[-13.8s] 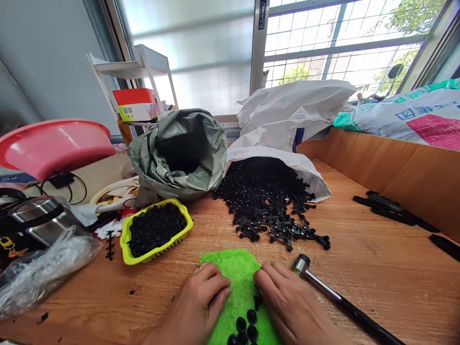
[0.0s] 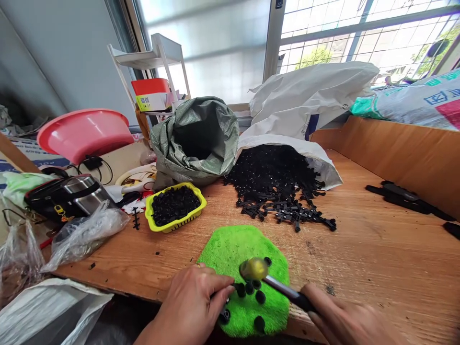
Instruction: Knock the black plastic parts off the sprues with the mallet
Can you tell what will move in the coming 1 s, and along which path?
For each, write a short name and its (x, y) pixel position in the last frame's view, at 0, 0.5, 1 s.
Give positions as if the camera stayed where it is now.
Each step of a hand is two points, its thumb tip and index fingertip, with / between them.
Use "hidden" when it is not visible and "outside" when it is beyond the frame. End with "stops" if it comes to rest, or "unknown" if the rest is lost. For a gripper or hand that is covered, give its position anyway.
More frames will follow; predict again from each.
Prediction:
black plastic sprue: (229, 295) (228, 294) (224, 286)
left hand: (228, 286)/(235, 288) (229, 285)/(236, 289) (222, 275)/(226, 272)

